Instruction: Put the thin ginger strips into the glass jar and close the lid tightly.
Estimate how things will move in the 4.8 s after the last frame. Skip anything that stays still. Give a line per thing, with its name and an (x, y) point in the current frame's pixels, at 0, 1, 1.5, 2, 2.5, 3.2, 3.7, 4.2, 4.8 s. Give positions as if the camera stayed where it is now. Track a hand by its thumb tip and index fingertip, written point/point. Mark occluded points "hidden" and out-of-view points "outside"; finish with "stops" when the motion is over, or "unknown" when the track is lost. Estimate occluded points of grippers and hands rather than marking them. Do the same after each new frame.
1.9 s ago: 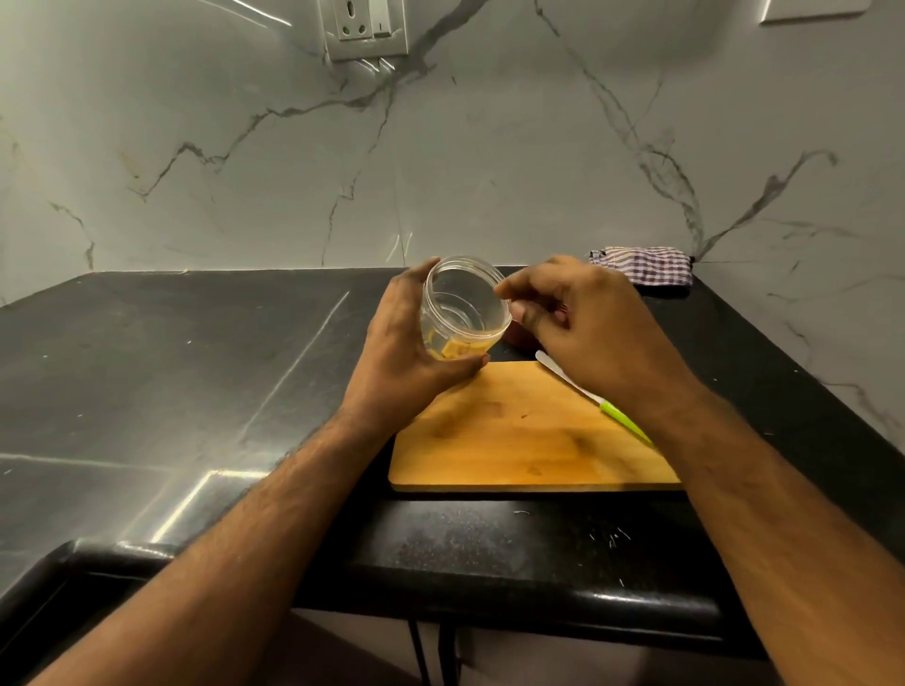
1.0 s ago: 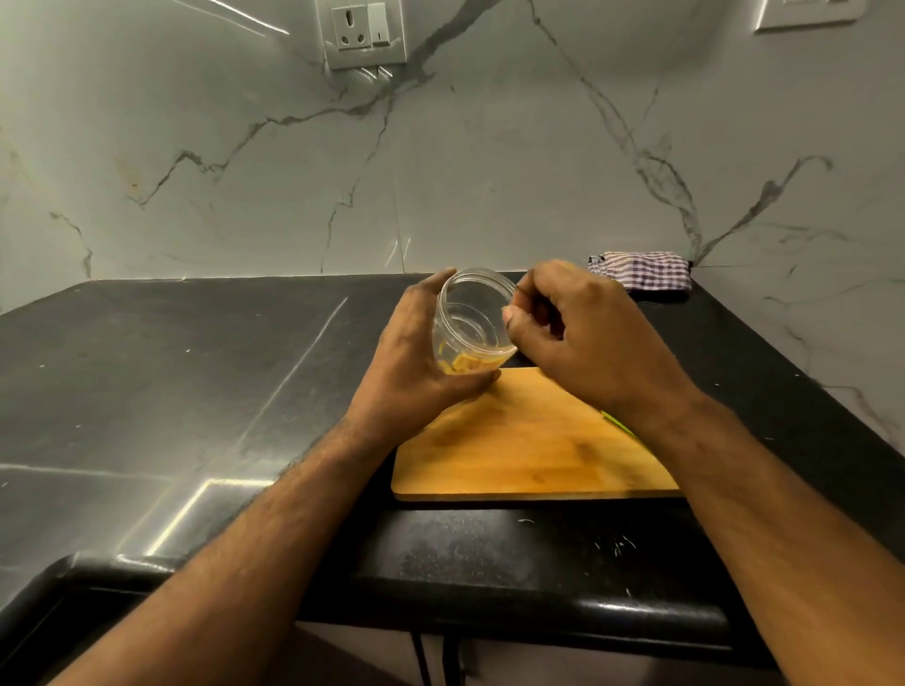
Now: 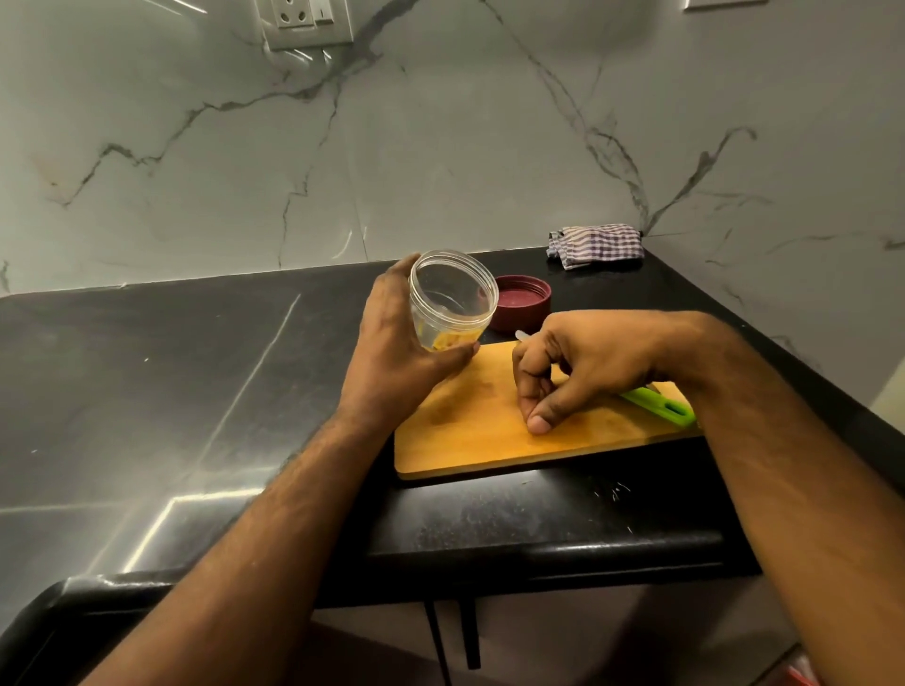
clear glass jar: (451, 304) (445, 305) (432, 310) (432, 307) (432, 307) (435, 296) (444, 300) (460, 296) (457, 308)
maroon jar lid: (520, 303) (520, 303) (520, 303) (520, 303) (502, 296) (504, 220) (484, 244) (478, 249) (478, 271)
left hand: (477, 343)/(421, 258) (477, 338)/(415, 259) (472, 330)/(397, 263) (468, 328)/(397, 265) (468, 322)/(400, 264) (468, 315)/(408, 259) (476, 317)/(429, 223) (485, 325)/(429, 209) (489, 330)/(450, 228)
right hand: (529, 427)/(521, 421) (515, 275)/(502, 259) (532, 266)/(523, 258) (521, 283)/(516, 264) (502, 296)/(505, 269) (530, 205)/(519, 214) (505, 238)/(496, 241) (507, 238)/(493, 257) (508, 238)/(496, 234)

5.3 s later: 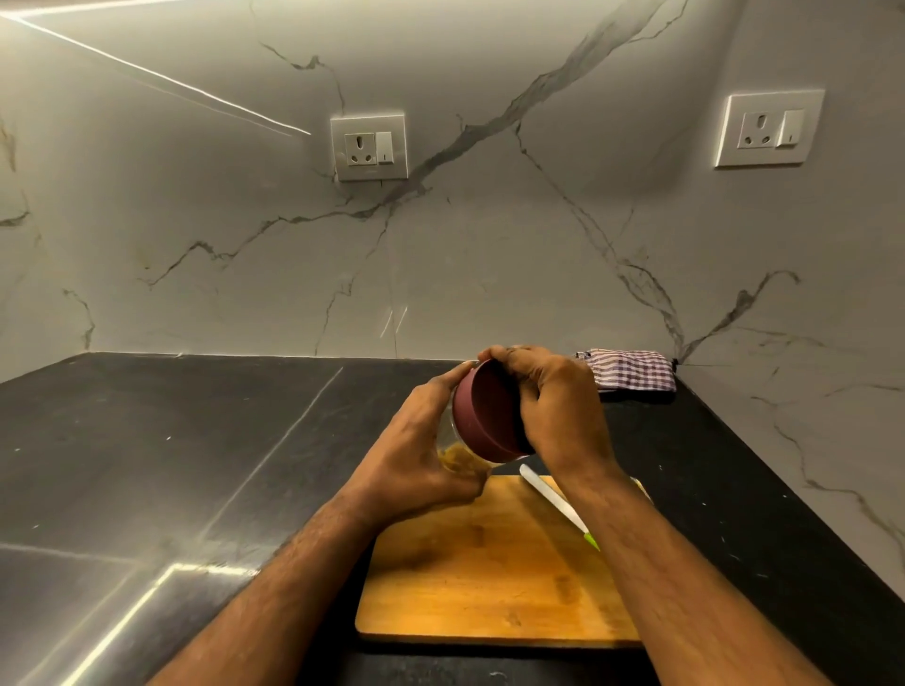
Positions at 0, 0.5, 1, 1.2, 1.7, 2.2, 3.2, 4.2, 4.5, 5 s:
clear glass jar: (455, 444) (463, 441) (464, 433) (462, 443) (466, 439) (457, 432) (438, 413) (426, 414) (433, 427) (423, 414)
maroon jar lid: (489, 410) (503, 408) (509, 395) (499, 408) (493, 398) (481, 385) (444, 362) (422, 367) (459, 385) (430, 367)
left hand: (487, 476)/(470, 366) (491, 474)/(474, 363) (487, 469)/(466, 364) (492, 476)/(475, 364) (497, 461)/(470, 361) (481, 447)/(460, 359) (474, 412)/(411, 336) (466, 413)/(377, 340) (480, 438)/(412, 333) (457, 419)/(391, 339)
right hand: (506, 370)/(493, 342) (531, 370)/(507, 344) (537, 356)/(504, 332) (524, 361)/(497, 339) (506, 349)/(493, 327) (459, 401)/(467, 328) (471, 374)/(479, 322) (484, 342)/(483, 349) (449, 428)/(448, 333) (467, 366)/(498, 405)

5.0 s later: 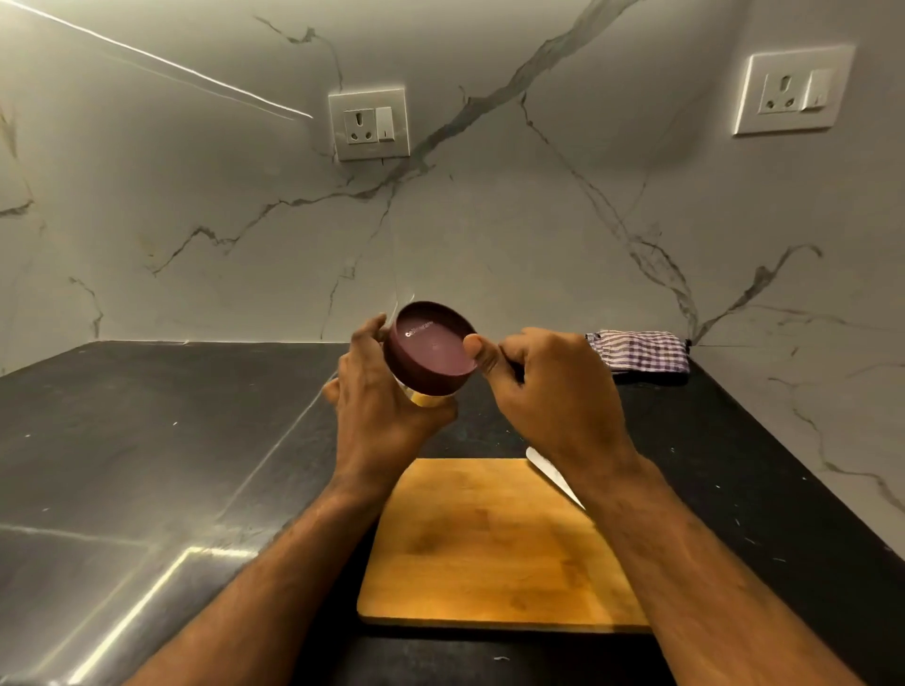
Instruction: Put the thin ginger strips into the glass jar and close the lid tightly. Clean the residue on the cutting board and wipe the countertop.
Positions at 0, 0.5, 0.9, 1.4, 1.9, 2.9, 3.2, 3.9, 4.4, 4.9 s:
clear glass jar: (426, 396) (451, 411) (472, 424) (464, 423) stops
maroon jar lid: (431, 347) (455, 367) (456, 364) (454, 375) stops
wooden cutting board: (509, 542) (509, 542) (509, 542) (509, 542) (509, 542) (509, 542) (509, 542) (592, 660) outside outside
green-handled knife: (563, 484) (563, 484) (563, 484) (563, 484) (563, 484) (563, 484) (563, 484) (651, 572) (781, 641) outside
left hand: (461, 401)/(392, 319) (497, 434)/(436, 327) (490, 413)/(420, 344) (492, 421)/(427, 358) (469, 419)/(397, 369) (528, 525)/(496, 477) (544, 508)/(511, 465) (542, 659)/(440, 579) outside outside
right hand: (469, 344)/(502, 386) (435, 404)/(437, 319) (448, 391)/(454, 333) (475, 381)/(473, 366) (528, 396)/(527, 380) (646, 514)/(646, 493) (646, 487)/(643, 480) (729, 658)/(707, 597) outside outside

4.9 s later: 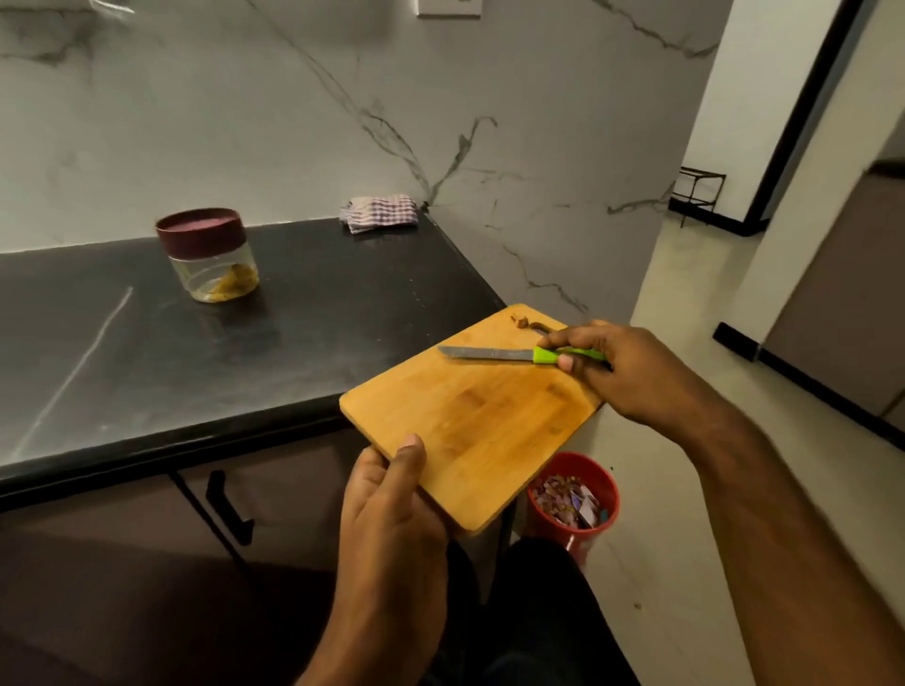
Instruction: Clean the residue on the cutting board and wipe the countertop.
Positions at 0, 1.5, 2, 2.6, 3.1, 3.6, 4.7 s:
wooden cutting board: (478, 410) (587, 489) (573, 497) (556, 483) (554, 482) (567, 464) (557, 466)
green-handled knife: (533, 355) (593, 468) (570, 480) (557, 477) (552, 484) (567, 503) (593, 506)
left hand: (412, 435)/(421, 412) (607, 551)/(578, 517) (593, 547)/(566, 518) (581, 523)/(555, 494) (572, 515)/(552, 489) (568, 475)/(557, 467) (557, 474)/(542, 466)
right hand: (559, 353)/(539, 336) (616, 470)/(609, 456) (587, 479)/(582, 476) (573, 478)/(568, 469) (570, 487)/(562, 478) (598, 515)/(584, 493) (618, 514)/(606, 497)

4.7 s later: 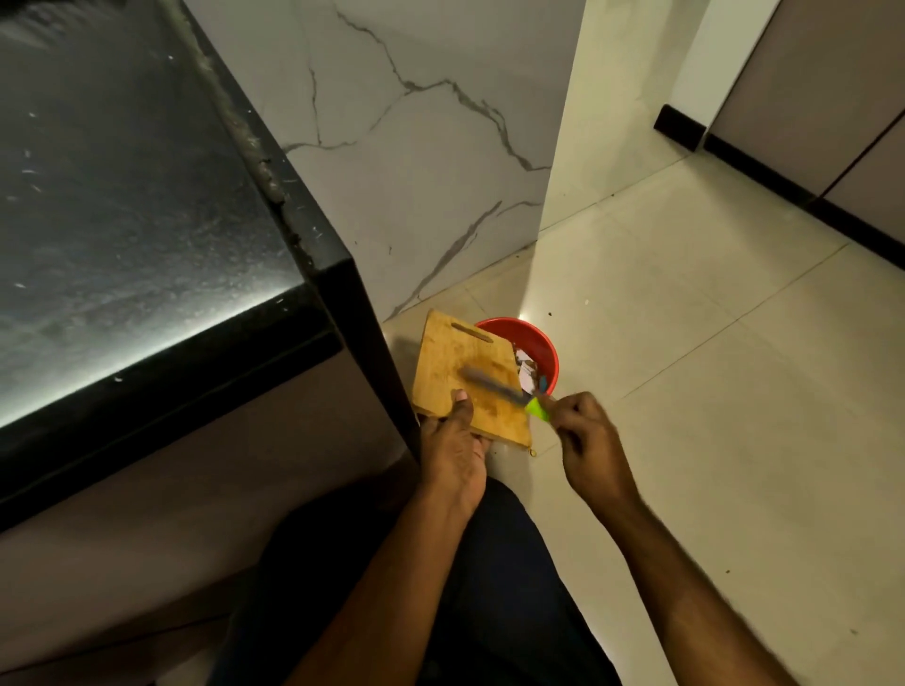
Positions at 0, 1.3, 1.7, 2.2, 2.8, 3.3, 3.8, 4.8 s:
wooden cutting board: (472, 378) (487, 374) (485, 372) (487, 358) (524, 392) (541, 475) (483, 572) outside
green-handled knife: (526, 403) (522, 348) (522, 373) (546, 418) (581, 404) (618, 528) outside outside
left hand: (472, 392)/(454, 378) (493, 397)/(463, 371) (486, 388)/(463, 368) (492, 381)/(470, 358) (496, 418)/(483, 392) (427, 497)/(433, 469) outside/(259, 597) unknown
right hand: (555, 420)/(539, 402) (534, 373)/(527, 358) (554, 397)/(536, 386) (579, 440)/(559, 404) (611, 424)/(599, 395) (671, 531)/(625, 495) outside/(601, 671) unknown

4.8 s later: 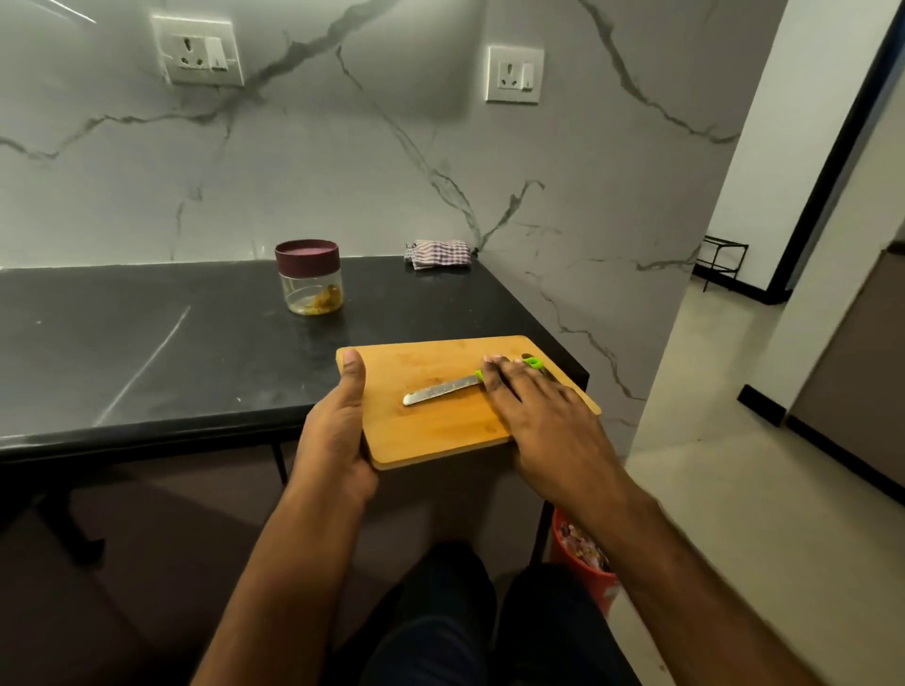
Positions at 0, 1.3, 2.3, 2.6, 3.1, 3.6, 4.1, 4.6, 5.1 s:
wooden cutting board: (460, 396) (399, 345) (398, 354) stops
green-handled knife: (478, 378) (392, 330) (380, 315) (343, 257) (320, 246) stops
left hand: (357, 350)/(382, 377) (345, 331)/(301, 325) (325, 313)/(328, 301) (284, 257)/(286, 244) (263, 250)/(267, 238) (284, 253)/(286, 237) (408, 287)/(408, 264) (447, 294)/(432, 266) (434, 271)/(421, 240)
right hand: (516, 423)/(489, 347) (388, 350)/(393, 317) (392, 309)/(382, 296) (361, 251)/(356, 236) (341, 245)/(332, 228) (369, 254)/(360, 229) (441, 285)/(441, 269) (455, 283)/(460, 279) (446, 270)/(455, 258)

